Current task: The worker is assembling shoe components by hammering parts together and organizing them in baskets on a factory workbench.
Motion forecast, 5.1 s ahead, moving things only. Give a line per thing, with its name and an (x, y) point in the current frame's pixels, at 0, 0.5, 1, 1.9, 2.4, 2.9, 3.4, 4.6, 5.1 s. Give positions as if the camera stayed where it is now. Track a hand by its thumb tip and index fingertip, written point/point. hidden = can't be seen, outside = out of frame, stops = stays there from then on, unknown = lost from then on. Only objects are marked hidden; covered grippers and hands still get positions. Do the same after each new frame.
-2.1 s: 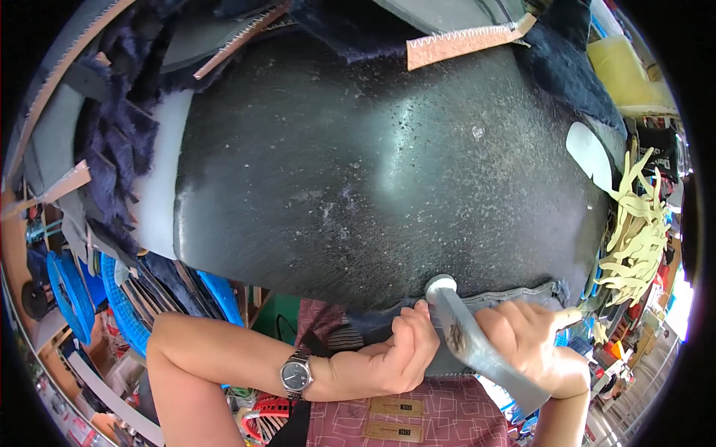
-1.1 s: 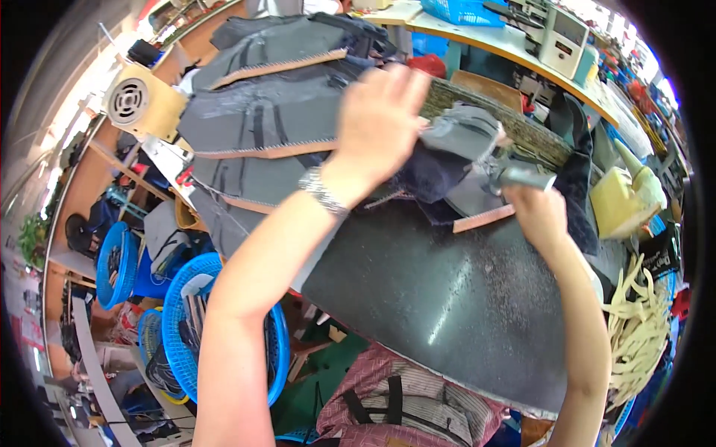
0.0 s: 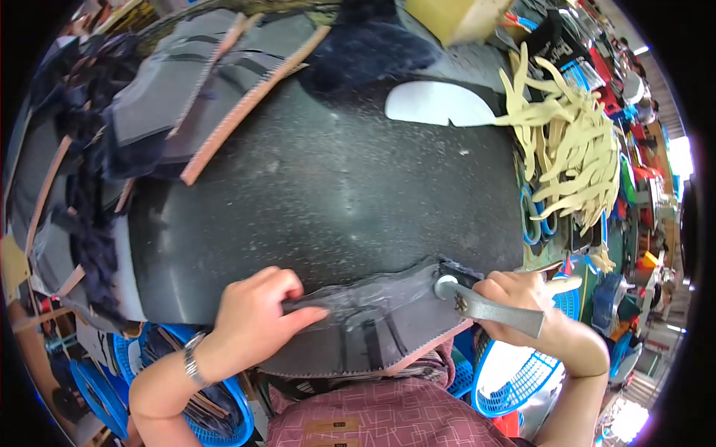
metal hammer with wooden handle: (483, 307) (466, 339) (487, 295) (469, 304) (459, 308) (445, 323) (437, 325) (413, 324) (404, 341)
gray fur-lined shoe upper: (369, 322) (369, 322) (361, 334) (413, 336) (418, 338) (400, 333) (392, 337) (370, 339) (368, 343)
left hand: (314, 316)/(292, 301) (418, 278)/(423, 263) (403, 287)/(412, 276) (405, 302)/(403, 286) (394, 307)/(398, 290) (372, 309)/(379, 297) (357, 313)/(367, 294) (336, 327)/(337, 311) (320, 334)/(331, 313)
right hand: (483, 312)/(479, 296) (477, 329)/(474, 311) (484, 302)/(489, 281) (475, 300)/(480, 281) (461, 305)/(464, 281) (451, 318)/(454, 296) (444, 320)/(439, 295) (421, 326)/(414, 297) (417, 335)/(408, 311)

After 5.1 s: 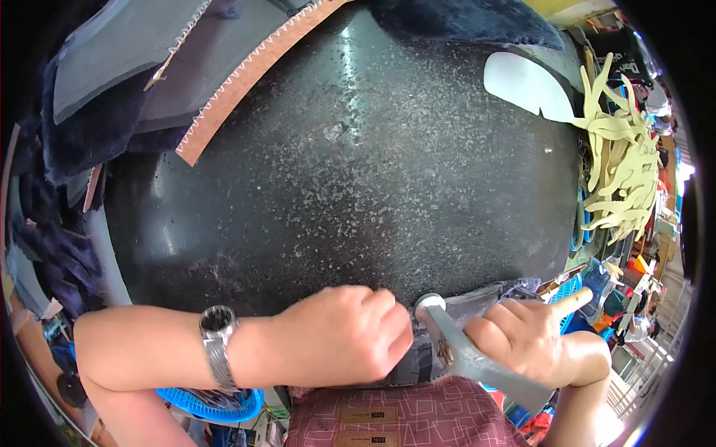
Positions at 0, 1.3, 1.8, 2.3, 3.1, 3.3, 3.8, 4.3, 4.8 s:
metal hammer with wooden handle: (470, 358) (506, 335) (475, 334) (466, 341) (454, 342) stops
gray fur-lined shoe upper: (420, 349) (449, 331) (487, 285) (469, 306) (455, 308) (456, 307) (460, 305) (459, 301) (460, 299)
left hand: (373, 346)/(388, 323) (417, 330)/(416, 325) (399, 318)/(410, 303) (371, 348)/(387, 322) (376, 341)/(379, 322) (371, 352)/(378, 335) (378, 329)/(375, 325) (387, 351)/(388, 342) (389, 335)/(390, 330)
right hand: (480, 349)/(479, 328) (503, 333)/(496, 312) (486, 328)/(488, 308) (479, 332)/(473, 312) (459, 348)/(454, 323) (461, 348)/(456, 324) (463, 337)/(458, 322) (461, 342)/(455, 321) (458, 347)/(451, 317)

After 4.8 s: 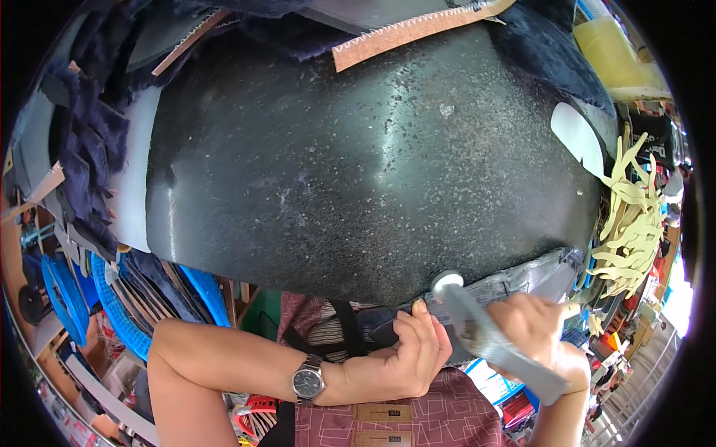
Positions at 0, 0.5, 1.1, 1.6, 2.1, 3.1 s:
metal hammer with wooden handle: (488, 337) (473, 349) hidden outside outside hidden
left hand: (415, 321)/(420, 316) (422, 339)/(422, 322) outside unknown
right hand: (483, 343)/(488, 311) (489, 342)/(489, 321) (654, 104)/(643, 90) outside outside unknown

